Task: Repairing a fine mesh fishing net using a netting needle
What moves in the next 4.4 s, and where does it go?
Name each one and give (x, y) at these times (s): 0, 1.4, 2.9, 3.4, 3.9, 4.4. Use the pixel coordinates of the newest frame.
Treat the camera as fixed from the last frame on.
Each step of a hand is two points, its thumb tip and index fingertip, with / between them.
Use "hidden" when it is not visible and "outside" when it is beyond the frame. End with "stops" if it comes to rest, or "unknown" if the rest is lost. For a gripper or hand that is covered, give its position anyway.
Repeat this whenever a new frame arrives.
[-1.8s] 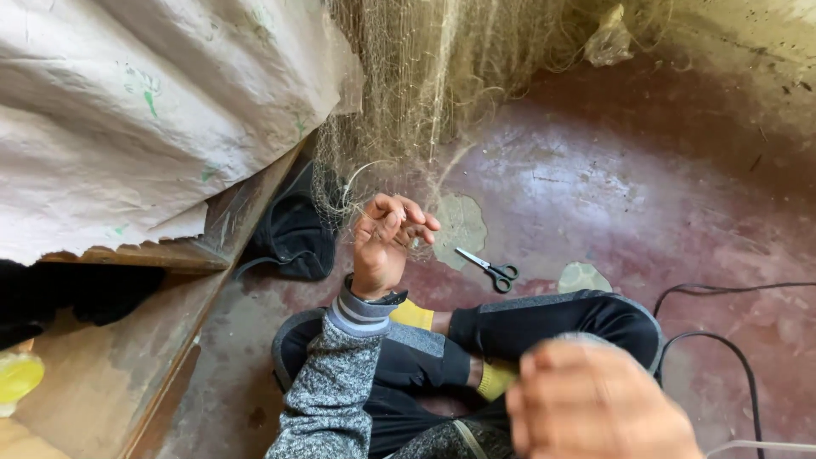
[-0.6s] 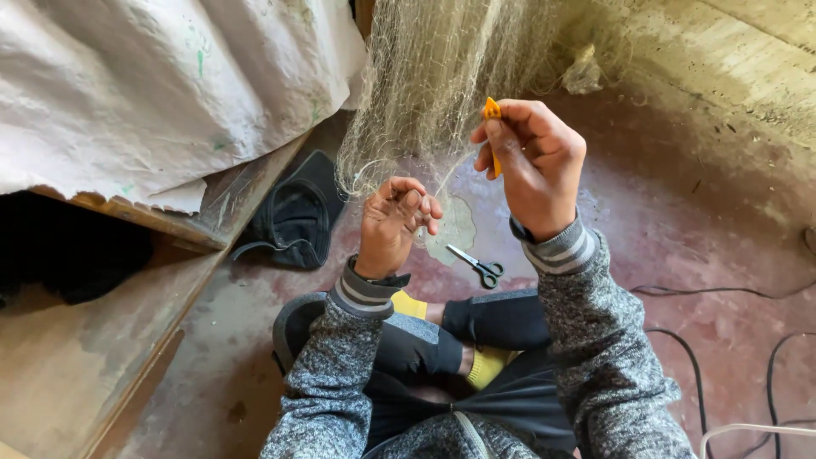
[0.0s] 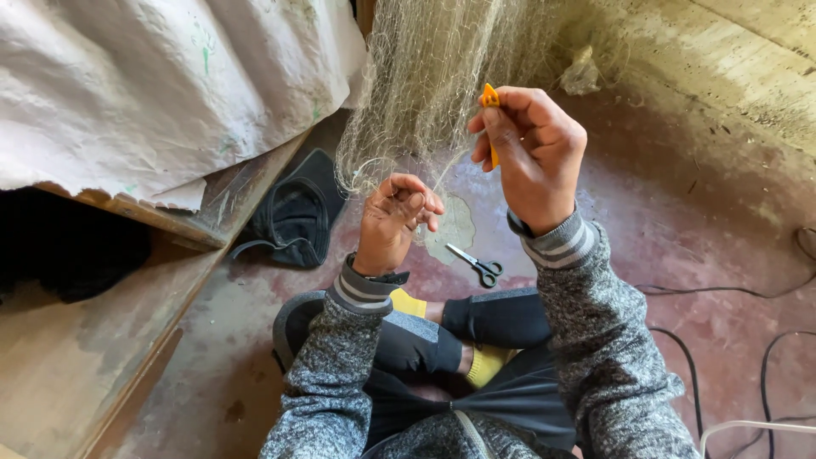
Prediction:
orange netting needle: (492, 124) (479, 149) (694, 119) (703, 184) (467, 188) (431, 214)
fine mesh fishing net: (423, 79) (419, 78) (414, 85) (414, 95) (423, 96) (410, 112)
left hand: (419, 198)/(423, 191) (411, 202)/(412, 156) (386, 193)/(393, 200) (386, 194)/(393, 203) (405, 212)/(428, 197) (418, 197)/(418, 216)
right hand: (490, 109)/(486, 107) (476, 137)/(470, 131) (689, 132)/(690, 124) (719, 166)/(706, 168) (471, 181)/(459, 169) (435, 232)/(433, 235)

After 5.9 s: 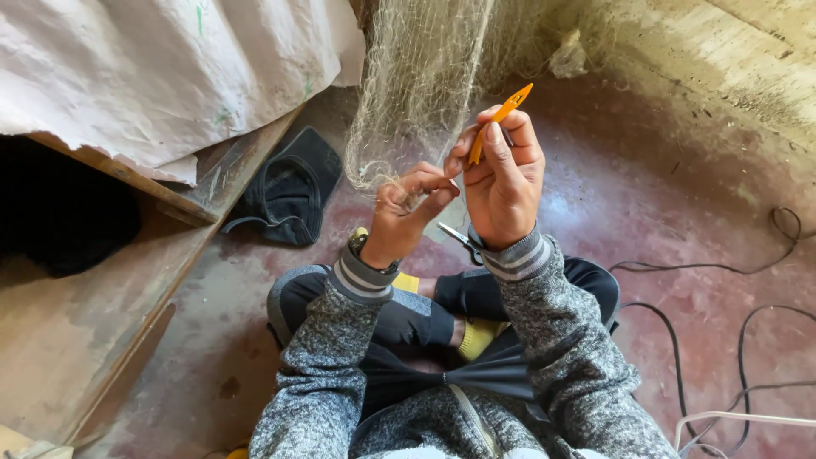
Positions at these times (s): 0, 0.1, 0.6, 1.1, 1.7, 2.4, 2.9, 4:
orange netting needle: (498, 119) (497, 120) (524, 117) (477, 142) (528, 120) (479, 191) (534, 170) (533, 171)
left hand: (452, 194)/(459, 192) (439, 189)/(456, 194) (440, 190)/(441, 193) (462, 209)/(451, 194) (445, 192)/(443, 197) (410, 187)/(416, 193) (399, 188)/(408, 193) (414, 182)/(420, 186)
right hand: (493, 129)/(489, 118) (493, 129)/(485, 119) (519, 126)/(512, 117) (474, 148)/(465, 139) (519, 129)/(515, 123) (465, 192)/(455, 188) (510, 165)/(506, 160) (524, 162)/(506, 146)

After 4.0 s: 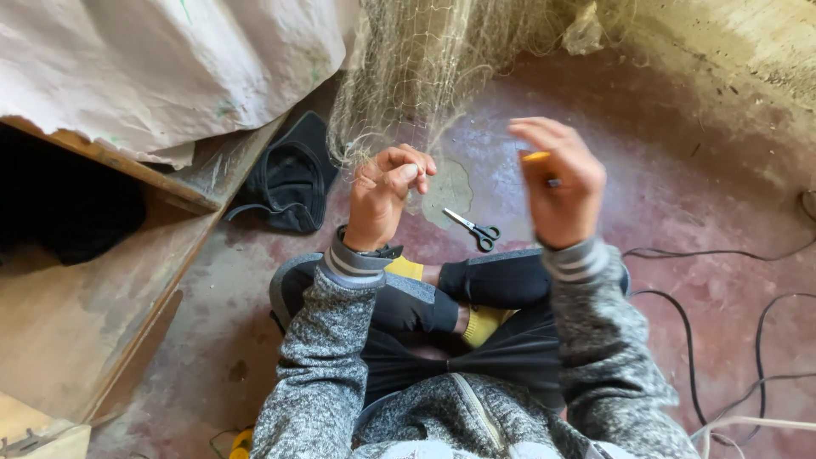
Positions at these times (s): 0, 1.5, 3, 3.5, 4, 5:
orange netting needle: (537, 157) (510, 97) (495, 115) (510, 111) (512, 108) (483, 96)
fine mesh fishing net: (414, 71) (452, 29) (437, 23) (443, 23) (447, 24) (434, 21)
left hand: (413, 169)/(419, 174) (419, 97)/(430, 102) (456, 101)/(458, 94) (452, 106)/(453, 108) (459, 115)/(457, 114) (460, 108)/(459, 108)
right hand: (528, 147)/(509, 130) (489, 105)/(481, 107) (478, 116)/(473, 122) (495, 112)/(490, 116) (496, 105)/(492, 103) (465, 98)/(460, 100)

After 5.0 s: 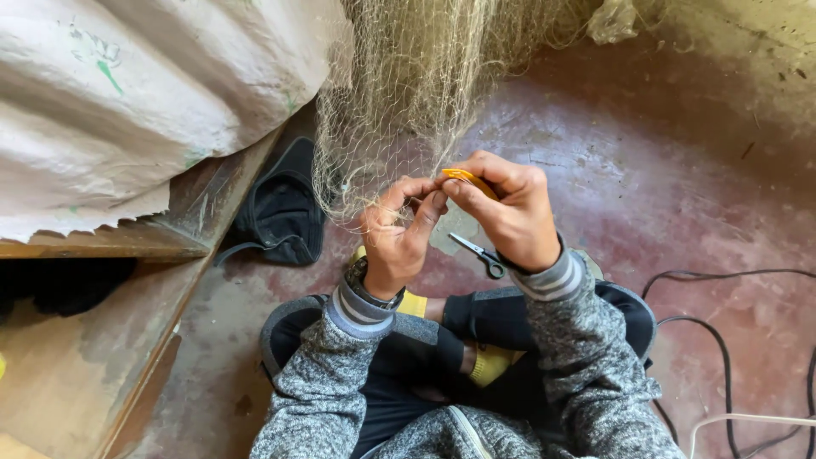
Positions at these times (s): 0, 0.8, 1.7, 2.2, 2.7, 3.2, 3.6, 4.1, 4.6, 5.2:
orange netting needle: (469, 181) (459, 187) (406, 329) (463, 238) (468, 248) (417, 274) (626, 435) (505, 398) outside outside
fine mesh fishing net: (405, 92) (400, 93) (415, 86) (401, 97) (391, 104) (382, 108) (378, 113) (376, 120) (380, 116) (388, 123)
left hand: (442, 191)/(444, 188) (422, 183)/(427, 184) (433, 210)/(438, 211) (430, 215)/(435, 216) (426, 228)/(432, 228) (423, 238)/(428, 236) (414, 241)/(420, 241) (410, 244)/(420, 244) (414, 241)/(419, 242) (411, 247)/(416, 242)
right hand: (447, 183)/(441, 186) (440, 184)/(437, 185) (413, 330)/(398, 308) (476, 240)/(460, 233) (465, 238)/(473, 209) (436, 260)/(414, 261) (608, 434)/(601, 414) (462, 360)/(448, 357) (455, 436)/(427, 428) outside

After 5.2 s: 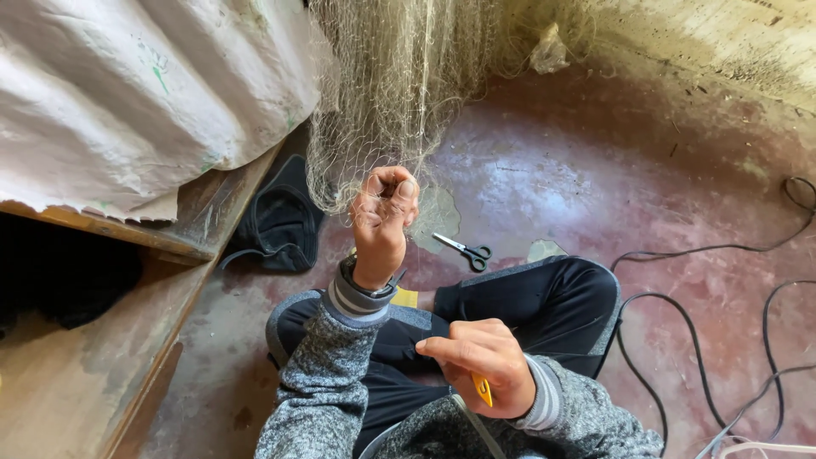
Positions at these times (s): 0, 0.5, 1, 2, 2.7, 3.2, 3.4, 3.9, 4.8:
orange netting needle: (481, 385) (477, 397) (491, 411) (534, 395) (509, 401) (501, 388) (501, 387) (453, 390) (455, 196)
left hand: (407, 185)/(411, 184) (410, 190)/(413, 189) (410, 190)/(417, 191) (415, 186)/(415, 197) (420, 185)/(406, 191) (417, 180)/(404, 188) (419, 181)/(405, 189) (413, 190)/(426, 198) (408, 182)/(414, 191)
right hand: (447, 353)/(419, 347) (445, 367)/(416, 357) (448, 374)/(428, 366) (484, 358)/(466, 355) (454, 362)/(439, 359) (450, 343)/(427, 340) (452, 339)/(424, 336) (425, 361)/(400, 346) (455, 198)/(439, 188)

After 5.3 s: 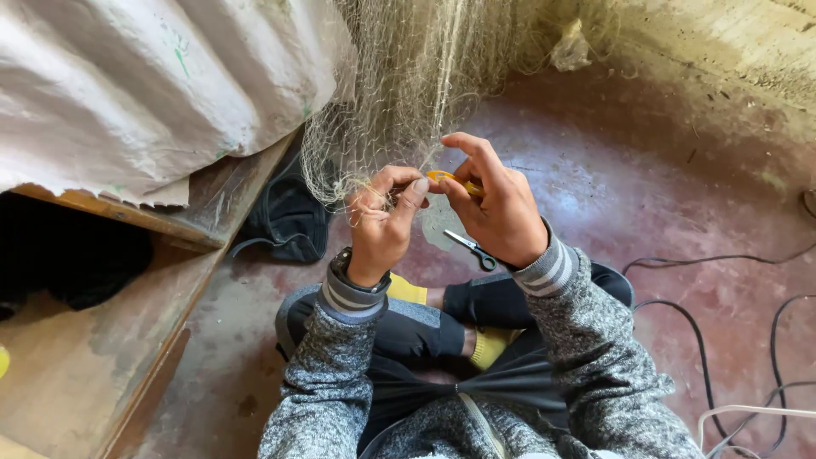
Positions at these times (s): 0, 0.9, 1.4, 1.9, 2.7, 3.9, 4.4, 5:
orange netting needle: (455, 182) (434, 173) (433, 167) (432, 161) (436, 173) (568, 181) (516, 201) (473, 160)
left hand: (424, 178)/(429, 185) (424, 182)/(429, 190) (398, 173)/(409, 177) (403, 179)/(411, 190) (412, 176)/(417, 186) (412, 183)/(420, 192) (413, 184)/(418, 193) (401, 177)/(414, 179)
right hand: (449, 184)/(448, 141) (438, 160)/(432, 156) (375, 170)/(372, 177) (462, 149)/(435, 154) (435, 169)/(424, 163) (572, 188)/(558, 179) (486, 210)/(479, 208) (431, 168)/(426, 165)

